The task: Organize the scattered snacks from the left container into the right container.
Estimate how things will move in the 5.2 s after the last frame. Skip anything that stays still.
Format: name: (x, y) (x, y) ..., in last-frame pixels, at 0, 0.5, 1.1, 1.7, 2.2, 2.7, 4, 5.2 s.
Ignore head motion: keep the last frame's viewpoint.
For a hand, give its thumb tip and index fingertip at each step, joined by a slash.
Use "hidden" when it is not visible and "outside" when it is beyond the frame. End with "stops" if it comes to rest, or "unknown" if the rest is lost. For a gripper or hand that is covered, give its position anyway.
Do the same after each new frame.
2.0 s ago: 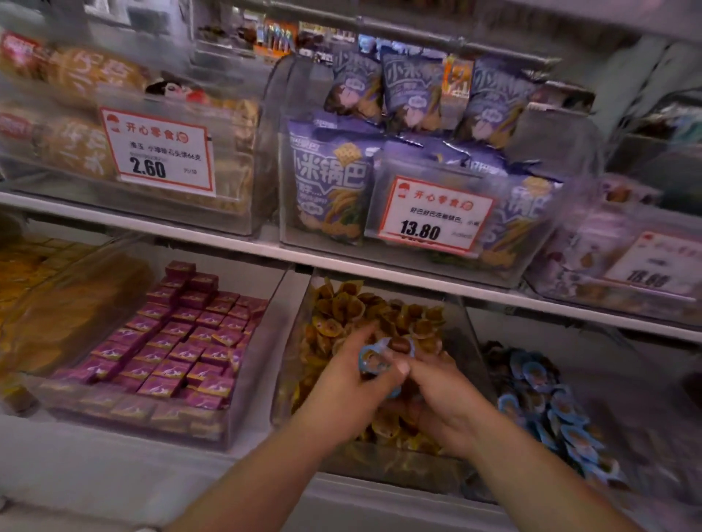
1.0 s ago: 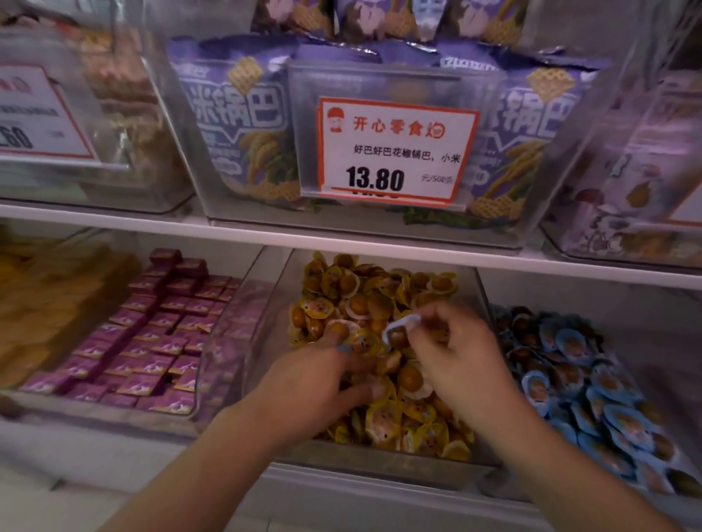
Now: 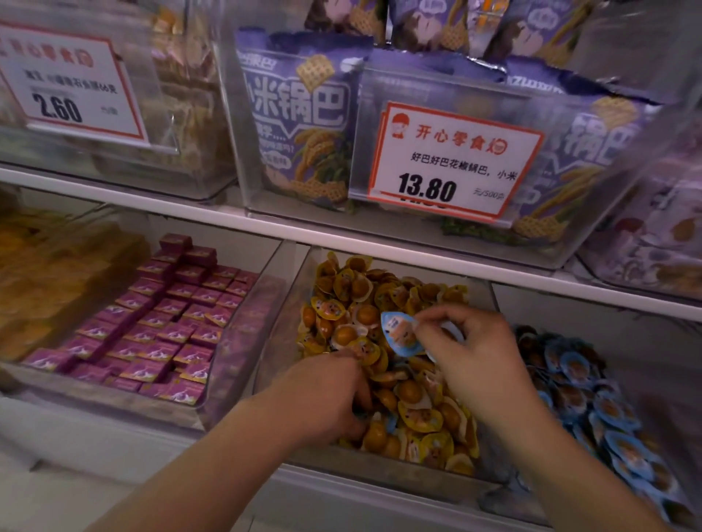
bunch of blue egg snack packets: (408, 333) (412, 373) (547, 364) hidden hidden hidden hidden hidden
bunch of blue egg snack packets: hidden hidden hidden hidden (378, 393) (378, 393) (334, 360) (345, 364)
left hand: (370, 425)/(372, 406) (394, 326)/(398, 335) (520, 417)/(509, 319) (462, 419)/(461, 365) (385, 385)/(346, 385) (372, 393)/(355, 373) (346, 334)/(361, 331) (353, 329)/(357, 338)
right hand: (414, 318)/(408, 319) (421, 331)/(382, 338) (524, 345)/(523, 325) (535, 327)/(518, 317) (478, 350)/(465, 329) (414, 372)/(394, 357) (391, 310)/(384, 300) (363, 359)/(332, 341)

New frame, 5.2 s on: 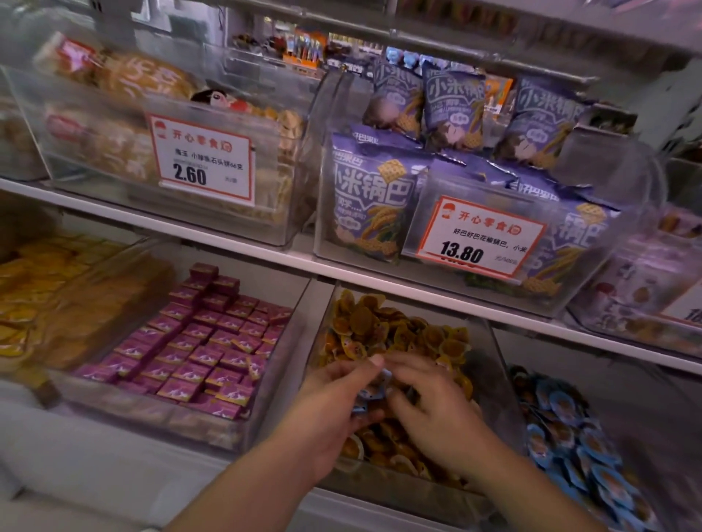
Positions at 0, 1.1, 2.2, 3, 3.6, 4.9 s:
bunch of blue egg snack packets: (372, 390) (362, 390) (375, 386) (525, 379) hidden hidden
blue egg snack packet: hidden hidden (418, 371) (530, 363) hidden hidden
blue egg snack packet: hidden hidden hidden (375, 425) (375, 425) (330, 425)
left hand: (384, 358)/(381, 368) (370, 371)/(375, 361) (381, 375)/(385, 366) (535, 426)/(516, 344) (490, 405)/(494, 391) (320, 393)/(335, 361)
right hand: (387, 387)/(361, 369) (363, 362)/(377, 372) (426, 365)/(406, 356) (507, 360)/(502, 356) (615, 384)/(595, 386) (328, 410)/(330, 414)

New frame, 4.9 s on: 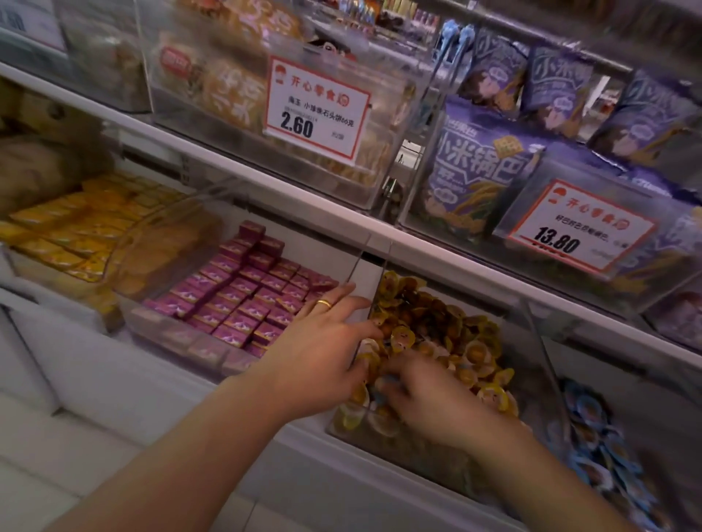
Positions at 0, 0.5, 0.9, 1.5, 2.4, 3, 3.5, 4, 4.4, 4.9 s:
blue egg snack packet: (383, 389) (459, 350) (413, 369) (377, 313) (374, 312) (424, 310) hidden hidden hidden hidden
bunch of blue egg snack packets: hidden hidden hidden (387, 330) (386, 329) (464, 326) hidden hidden hidden hidden
left hand: (373, 359)/(389, 331) (427, 349)/(434, 334) (417, 339)/(427, 336) (368, 288)/(387, 294) (369, 288)/(389, 293) (419, 303)/(437, 305) (578, 407)/(573, 339) (502, 354)/(508, 352) (418, 327)/(414, 322) (475, 402)/(465, 376)
right hand: (373, 377)/(373, 381) (441, 348)/(437, 344) (451, 320)/(441, 295) (404, 331)/(403, 324) (382, 339)/(377, 320) (458, 325)/(452, 319) (553, 345)/(511, 346) (616, 357)/(603, 353) (584, 341)/(568, 338) (457, 395)/(446, 362)

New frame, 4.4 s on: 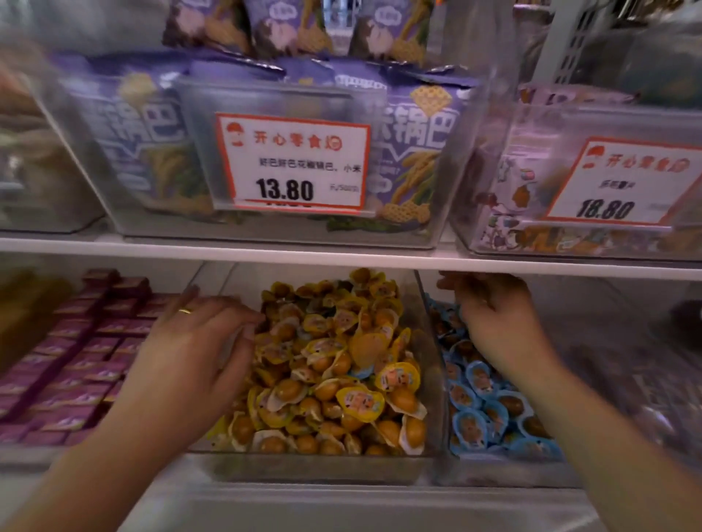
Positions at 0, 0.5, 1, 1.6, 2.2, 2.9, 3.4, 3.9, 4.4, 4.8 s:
bunch of blue egg snack packets: hidden hidden (351, 333) (257, 346) (257, 354) (194, 388) (220, 384) (246, 390) (262, 344) (266, 349)
left hand: (247, 335)/(257, 326) (352, 388)/(351, 356) (300, 386)/(307, 371) (267, 338)/(273, 327) (274, 343)/(280, 337) (202, 361)/(217, 357) (216, 357)/(231, 355) (236, 362)/(255, 356) (265, 326)/(283, 345) (268, 331)/(281, 337)
right hand: (455, 274)/(439, 277) (351, 380)/(336, 347) (356, 320)/(343, 329) (331, 374)/(334, 354) (297, 343)/(283, 340) (286, 361)/(286, 354) (337, 358)/(337, 355) (275, 350)/(279, 351) (319, 312)/(305, 322) (292, 330)/(296, 310)

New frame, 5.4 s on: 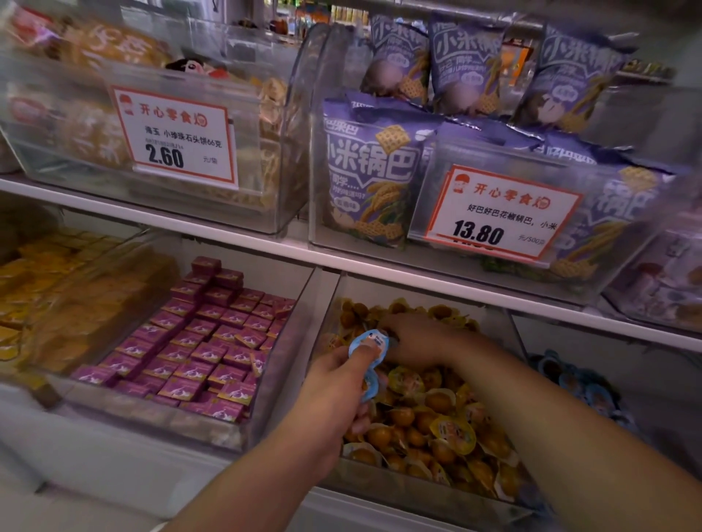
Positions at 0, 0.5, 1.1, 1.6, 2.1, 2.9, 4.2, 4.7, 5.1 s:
bunch of blue egg snack packets: (369, 360) (419, 345) (577, 386) hidden hidden hidden hidden hidden hidden
blue egg snack packet: hidden hidden (471, 391) (403, 369) (362, 355) (368, 350) (360, 343) stops
left hand: (370, 343)/(377, 348) (431, 332)/(432, 332) (596, 418)/(573, 339) (437, 393)/(407, 385) (365, 357)/(389, 334) (376, 347)/(381, 351) (373, 341)/(378, 340) stops
right hand: (371, 348)/(378, 337) (469, 361)/(426, 360) (565, 340)/(557, 355) (647, 371)/(642, 398) (415, 352)/(401, 336) (378, 326)/(370, 329) (390, 318)/(377, 307) (371, 339)/(391, 343) (373, 352)/(391, 340)

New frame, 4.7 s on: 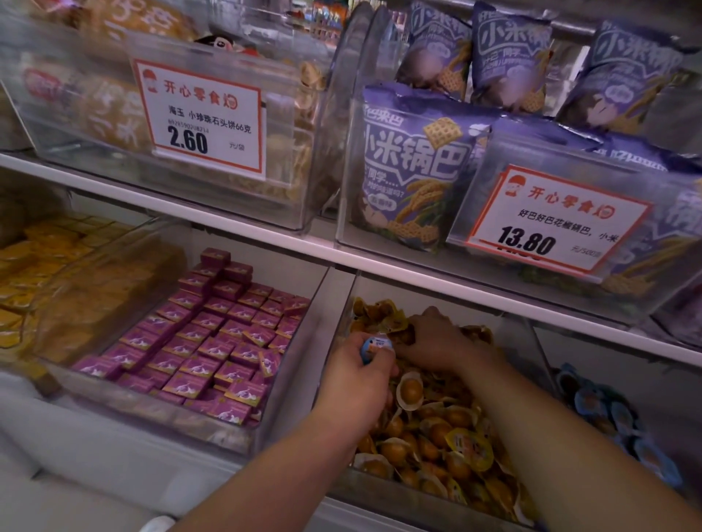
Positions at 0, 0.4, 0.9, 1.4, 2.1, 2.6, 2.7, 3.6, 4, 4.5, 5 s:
blue egg snack packet: (376, 348) (377, 349) (377, 347) (380, 343) (408, 389) (464, 358) (498, 384) hidden hidden hidden hidden
bunch of blue egg snack packets: hidden hidden hidden (461, 428) (469, 437) (492, 403) hidden hidden hidden hidden hidden
blue egg snack packet: hidden hidden hidden hidden hidden hidden hidden hidden (409, 381) (375, 380) (379, 383)
left hand: (385, 341)/(391, 341) (386, 342)/(392, 341) (387, 340)/(390, 337) (392, 339)/(402, 333) (428, 406)/(421, 375) (498, 350)/(484, 348) (535, 380)/(519, 377) (471, 380)/(473, 366) (417, 392)/(428, 369) (380, 390)/(405, 364) (375, 389)/(406, 369)
right hand: (382, 342)/(402, 347) (384, 355)/(402, 344) (380, 355)/(384, 343) (443, 404)/(425, 350) (454, 434)/(461, 413) (503, 358)/(455, 356) (512, 353)/(452, 350) (664, 368)/(645, 375) (606, 366)/(586, 358) (383, 344)/(383, 332) (371, 367)/(358, 315)

